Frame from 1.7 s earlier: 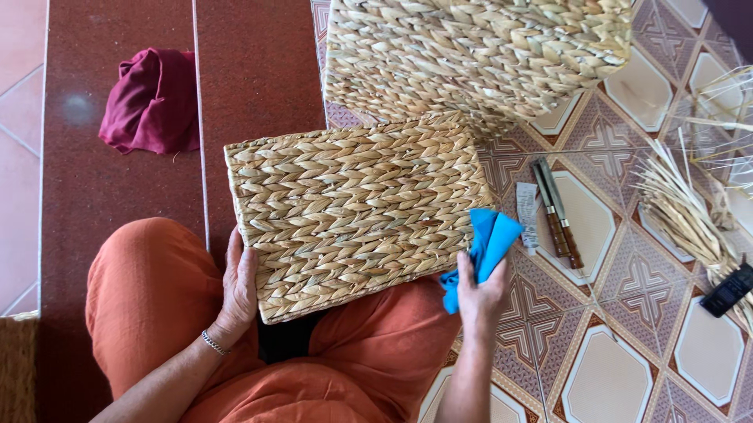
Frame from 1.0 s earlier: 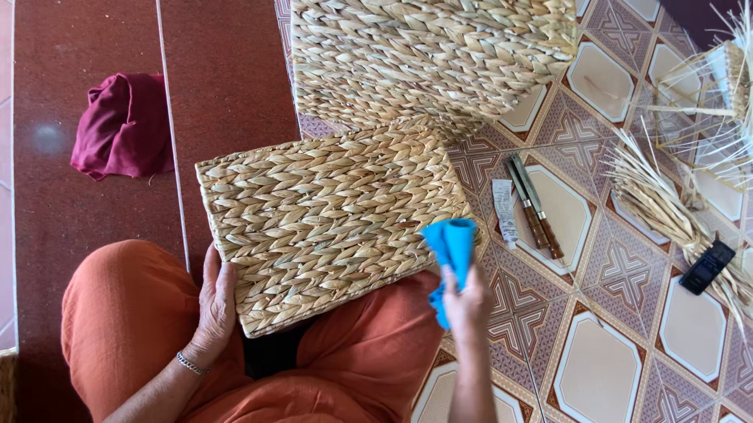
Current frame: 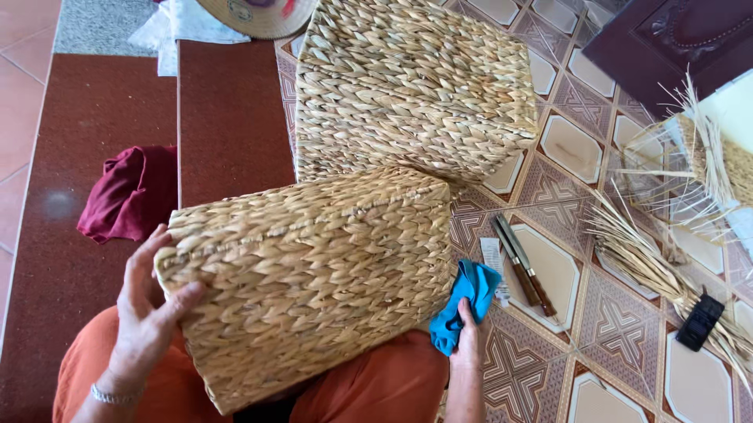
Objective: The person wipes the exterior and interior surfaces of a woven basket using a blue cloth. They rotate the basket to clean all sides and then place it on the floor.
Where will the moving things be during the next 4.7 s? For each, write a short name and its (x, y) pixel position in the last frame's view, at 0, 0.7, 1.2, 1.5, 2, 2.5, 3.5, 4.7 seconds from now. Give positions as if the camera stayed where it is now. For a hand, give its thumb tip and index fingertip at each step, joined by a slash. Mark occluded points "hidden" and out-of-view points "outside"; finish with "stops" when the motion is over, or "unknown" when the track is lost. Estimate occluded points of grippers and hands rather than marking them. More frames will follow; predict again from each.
small woven basket: (312, 280) (320, 277) (324, 262) (329, 257) (313, 253) (331, 249) (327, 259) (327, 259)
blue cloth: (466, 302) (476, 284) (413, 229) (188, 342) (451, 199) (211, 289) (315, 282) (425, 241)
left hand: (199, 284)/(169, 231) (246, 377)/(199, 340) (261, 366)/(207, 319) (264, 362)/(234, 314) (269, 356)/(196, 304) (266, 356)/(200, 305) (263, 362)/(186, 303) (261, 355)/(184, 304)
right hand: (462, 298)/(467, 288) (469, 284)/(483, 275) (395, 249)/(425, 224) (237, 358)/(226, 318) (439, 215)/(459, 209) (267, 298)/(257, 269) (342, 310)/(355, 301) (415, 265)/(436, 249)

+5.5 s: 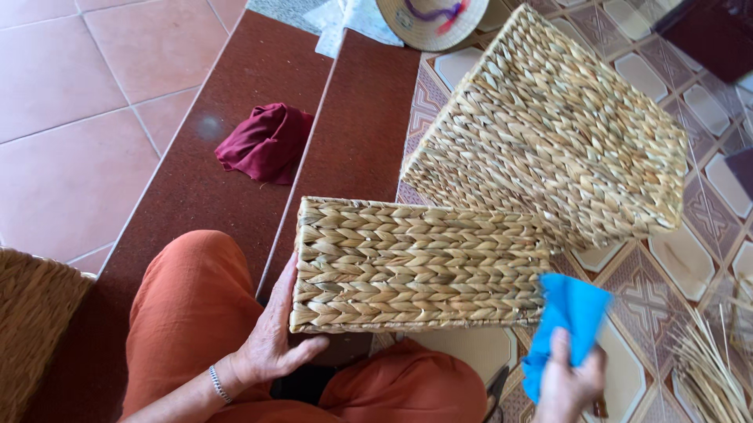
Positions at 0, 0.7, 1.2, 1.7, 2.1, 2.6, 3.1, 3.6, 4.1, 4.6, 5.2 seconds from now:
small woven basket: (419, 266) (416, 246) (315, 164) (117, 215) (180, 191) (173, 191) (174, 195) (164, 178) (194, 197) (218, 207) (223, 204)
blue cloth: (565, 323) (528, 325) (510, 187) (123, 275) (230, 198) (313, 277) (310, 248) (299, 308) (326, 205) (349, 163) (191, 277)
left hand: (324, 342)/(292, 261) (265, 290)/(261, 236) (150, 222)/(164, 207) (150, 221)/(182, 201) (92, 256)/(124, 233) (89, 214)/(51, 183) (61, 214)/(38, 184) (64, 212)/(27, 172) (68, 207)/(46, 189) (100, 213)/(122, 215) (121, 216)/(153, 220)
right hand: (562, 330)/(575, 327) (520, 285)/(514, 279) (494, 219)/(500, 195) (174, 288)/(152, 238) (241, 219)/(239, 192) (323, 294)/(318, 271) (326, 254)/(305, 244) (316, 291)/(299, 279) (325, 216)/(332, 192) (340, 173)/(357, 160) (226, 289)/(227, 254)

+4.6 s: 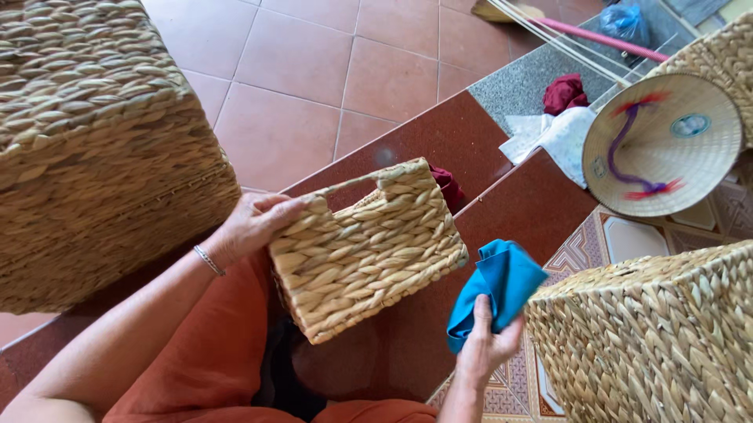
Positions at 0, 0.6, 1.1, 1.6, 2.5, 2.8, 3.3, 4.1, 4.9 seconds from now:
blue cloth: (494, 288) (320, 300) (437, 236) (454, 216) (463, 197) (317, 302) (471, 229) (457, 235) (411, 241)
left hand: (297, 204)/(303, 209) (306, 215)/(318, 227) (315, 218)/(327, 225) (322, 221)/(332, 230) (322, 207)/(331, 229) (314, 207)/(323, 225) (315, 212)/(325, 223) (318, 212)/(330, 220) (317, 211)/(325, 225)
right hand: (481, 293)/(501, 289) (336, 329)/(359, 303) (418, 261)/(435, 265) (447, 238)/(463, 238) (450, 216)/(466, 221) (332, 332)/(348, 301) (453, 249)/(472, 252) (457, 251)/(486, 232) (410, 288)/(422, 252)

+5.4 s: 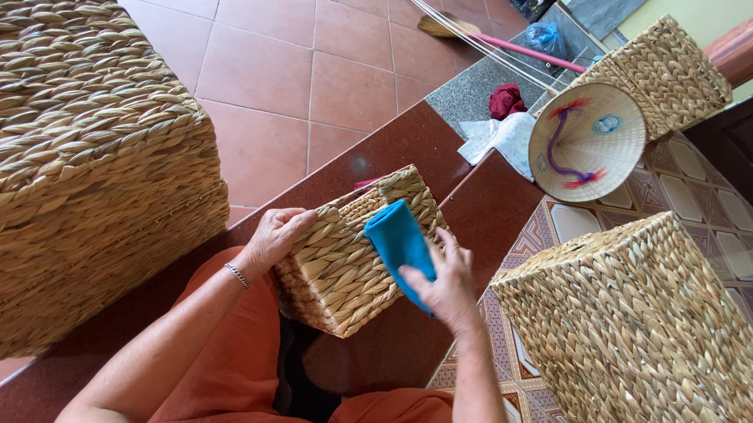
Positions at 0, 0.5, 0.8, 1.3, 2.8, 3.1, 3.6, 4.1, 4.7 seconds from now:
small woven basket: (359, 253) (367, 251) (358, 249) (356, 249) (366, 250) (364, 252) (365, 249) (355, 252) (277, 285)
blue cloth: (401, 247) (350, 292) (445, 242) (439, 253) (351, 296) (405, 255) (346, 298) (451, 247) (390, 294)
left hand: (312, 215)/(319, 222) (314, 218)/(319, 229) (315, 215)/(319, 226) (310, 214)/(317, 223) (306, 210)/(308, 234) (310, 213)/(315, 229) (306, 211)/(313, 228) (303, 213)/(311, 222) (373, 195)/(345, 205)
right hand: (402, 275)/(428, 239) (376, 315)/(382, 293) (439, 261)/(459, 241) (429, 263)/(453, 235) (352, 333)/(368, 297) (407, 280)/(419, 257) (346, 332)/(366, 296) (448, 246)/(464, 231) (388, 313)/(403, 279)

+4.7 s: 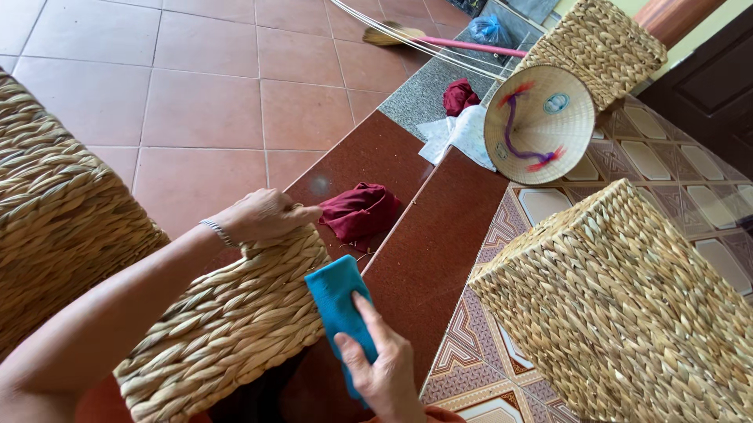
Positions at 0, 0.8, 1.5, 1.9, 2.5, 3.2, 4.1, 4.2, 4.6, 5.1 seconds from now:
small woven basket: (229, 323) (361, 294) (380, 307) (372, 319) (373, 314) (369, 308) (370, 312) (369, 311) (370, 307) (361, 307)
blue cloth: (345, 311) (317, 407) (341, 378) (487, 281) (424, 316) (335, 373) (467, 302) (424, 323) (383, 351) (472, 250)
left hand: (317, 212)/(294, 227) (269, 306)/(254, 316) (307, 309)/(308, 314) (309, 311)/(314, 311) (291, 299)/(300, 299) (284, 293)/(293, 293) (293, 296)/(303, 293) (291, 294)/(301, 293) (289, 291)/(300, 291) (285, 270)/(301, 286)
right hand: (343, 332)/(359, 292) outside/(349, 411) (353, 417)/(368, 373) (477, 284)/(500, 271) (423, 343)/(443, 319) (349, 413)/(359, 362) (456, 318)/(480, 286) (422, 353)/(437, 313) (400, 382)/(407, 335) (456, 267)/(477, 249)

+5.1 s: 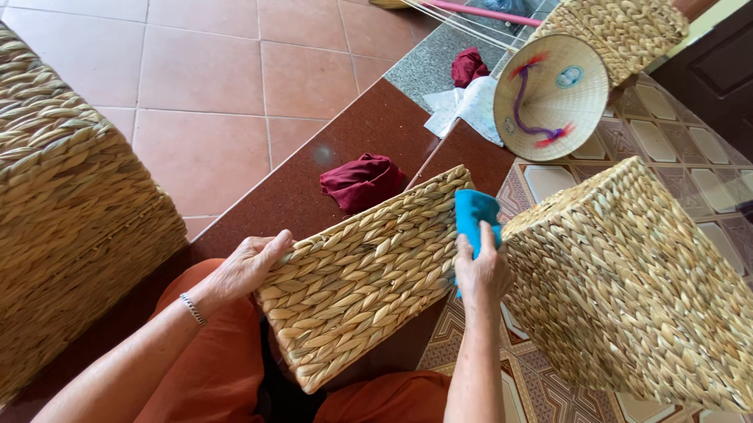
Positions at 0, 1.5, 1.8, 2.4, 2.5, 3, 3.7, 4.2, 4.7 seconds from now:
small woven basket: (365, 276) (379, 271) (372, 278) (376, 269) (375, 272) (371, 268) (367, 264) (378, 264) (373, 276)
blue cloth: (476, 223) (378, 253) (486, 206) (332, 321) (394, 276) (446, 264) (465, 243) (312, 326) (471, 219)
left hand: (289, 237)/(304, 254) (295, 251)/(308, 255) (296, 256)/(308, 259) (288, 253)/(298, 255) (288, 253)/(298, 253) (287, 247)/(297, 250) (285, 244)/(294, 243) (289, 233)/(300, 255) (300, 245)/(318, 250)
right hand: (460, 239)/(482, 223) (382, 288)/(393, 257) (478, 212)/(499, 202) (345, 355)/(358, 317) (396, 309)/(411, 281) (436, 281)/(459, 262) (462, 256)/(482, 240) (317, 363)/(334, 316) (465, 230)/(485, 215)

